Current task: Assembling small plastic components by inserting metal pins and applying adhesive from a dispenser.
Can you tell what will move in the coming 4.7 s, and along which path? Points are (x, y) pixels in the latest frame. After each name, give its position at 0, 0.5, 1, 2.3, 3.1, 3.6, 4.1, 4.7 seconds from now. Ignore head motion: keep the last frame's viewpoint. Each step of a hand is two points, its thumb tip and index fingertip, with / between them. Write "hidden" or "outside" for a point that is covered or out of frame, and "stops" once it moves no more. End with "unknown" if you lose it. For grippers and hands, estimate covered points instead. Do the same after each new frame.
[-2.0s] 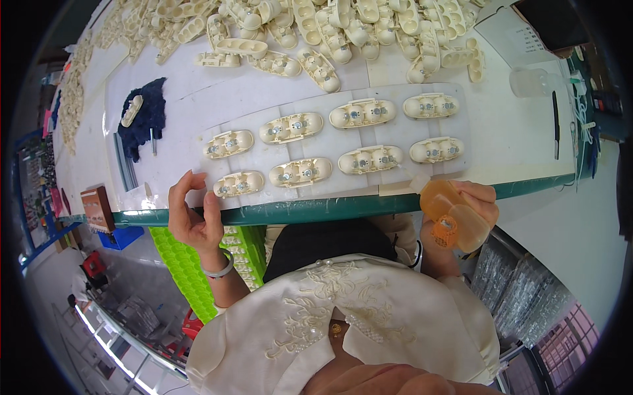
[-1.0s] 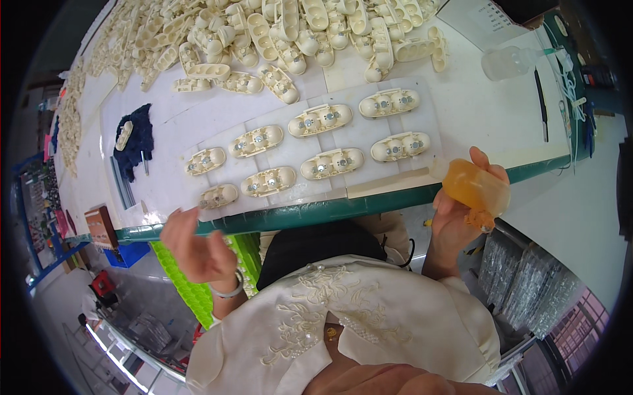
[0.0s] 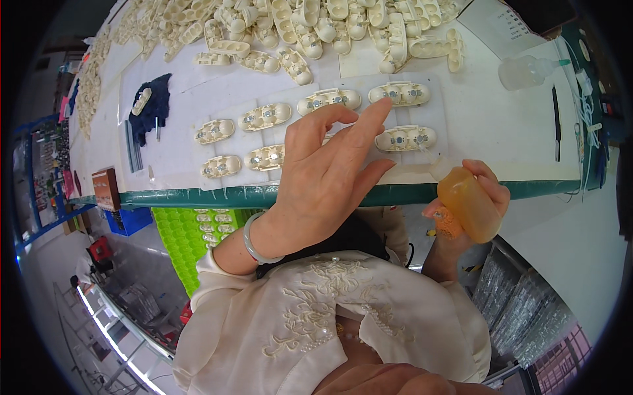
amber glue squeeze bottle: (468, 202) (453, 203) (451, 198) (409, 217) (450, 220) (445, 215) (449, 209) (462, 211)
left hand: (372, 161)/(386, 102) (377, 155)/(390, 98) (378, 155)/(389, 98) (373, 154)/(384, 101) (368, 153)/(380, 100) (363, 158)/(377, 108) (282, 201)/(244, 206) (279, 193)/(250, 194)
right hand: (432, 207)/(478, 176) (422, 209)/(467, 188) (423, 217)/(462, 184) (395, 212)/(422, 214) (412, 231)/(462, 211) (428, 213)/(448, 200) (436, 211)/(458, 193) (442, 209)/(473, 198)

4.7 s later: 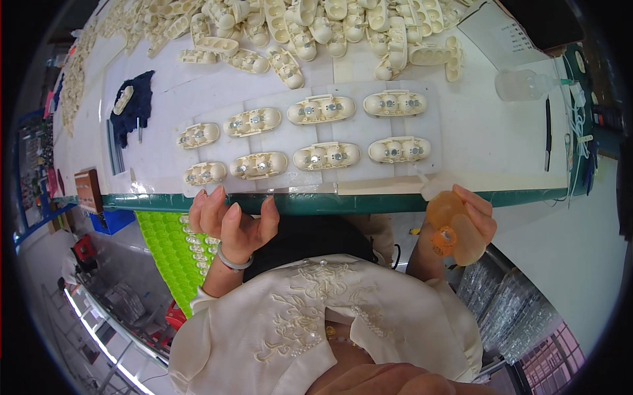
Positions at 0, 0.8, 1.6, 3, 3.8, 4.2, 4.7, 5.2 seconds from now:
amber glue squeeze bottle: (454, 224) (462, 220) (440, 224) (545, 114) stops
cream plastic pod component: (199, 135) (199, 135) (199, 135) (199, 135) (119, 249) (219, 315) (229, 321) (223, 317)
cream plastic pod component: (399, 150) (399, 150) (399, 150) (399, 150) (375, 186) (187, 205) (173, 192) (166, 207)
left hand: (265, 199)/(236, 203) (262, 194)/(235, 196) (262, 192)/(238, 193) (197, 139)/(189, 116) (135, 254)/(126, 241) (219, 320)/(222, 313) (232, 323)/(235, 323) (225, 317)/(224, 323)
right hand: (432, 218)/(463, 207) (448, 211)/(472, 200) (425, 221)/(452, 210) (527, 138)/(559, 135) (368, 209)/(370, 184) (197, 204)/(193, 193) (179, 189)/(172, 178) (207, 226)/(196, 219)

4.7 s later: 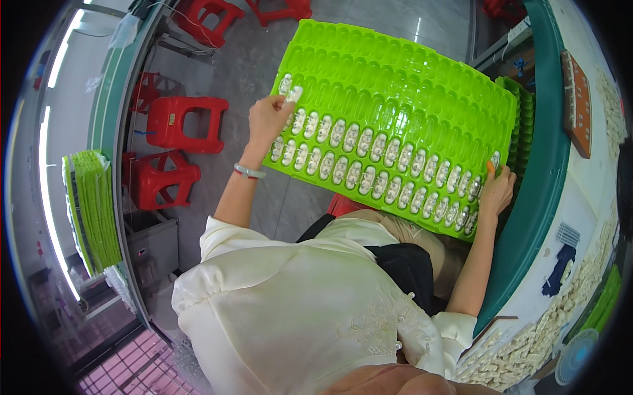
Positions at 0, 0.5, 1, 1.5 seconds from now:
cream plastic pod component: (294, 96) (295, 76) hidden hidden
left hand: (292, 104)/(286, 102) (296, 84)/(284, 75) (497, 318)/(505, 322) (492, 328)/(500, 330)
right hand: (492, 168)/(504, 169) (469, 249)/(480, 241) (435, 388)/(448, 393) (438, 378)/(453, 378)

